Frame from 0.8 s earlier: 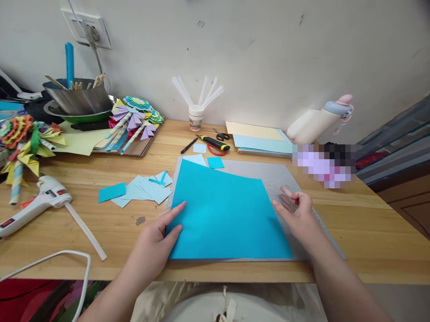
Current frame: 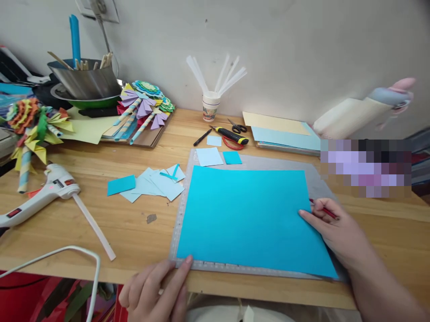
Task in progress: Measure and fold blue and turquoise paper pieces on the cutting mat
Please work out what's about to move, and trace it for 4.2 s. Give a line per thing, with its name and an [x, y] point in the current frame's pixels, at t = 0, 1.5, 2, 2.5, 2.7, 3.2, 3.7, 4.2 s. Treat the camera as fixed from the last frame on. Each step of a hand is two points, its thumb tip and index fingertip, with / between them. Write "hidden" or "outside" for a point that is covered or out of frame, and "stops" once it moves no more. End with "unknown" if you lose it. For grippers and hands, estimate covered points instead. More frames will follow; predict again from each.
red pencil: [325, 210] [319, 210] [319, 210] [317, 210] [314, 207] stops
left hand: [173, 275]/[187, 261] [171, 220]/[169, 194] unknown
right hand: [298, 210]/[317, 213] [293, 214]/[313, 213] [294, 214]/[312, 212] [293, 213]/[311, 212] [289, 211]/[308, 208] stops

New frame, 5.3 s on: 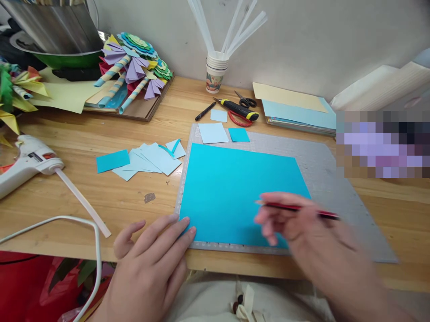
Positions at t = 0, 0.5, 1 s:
red pencil: [298, 209] [234, 235] [231, 246]
left hand: [184, 247]/[198, 233] [175, 244]/[197, 233] [167, 244]/[196, 234]
right hand: [298, 202]/[268, 200] [220, 234]/[217, 242] [215, 244]/[221, 253]

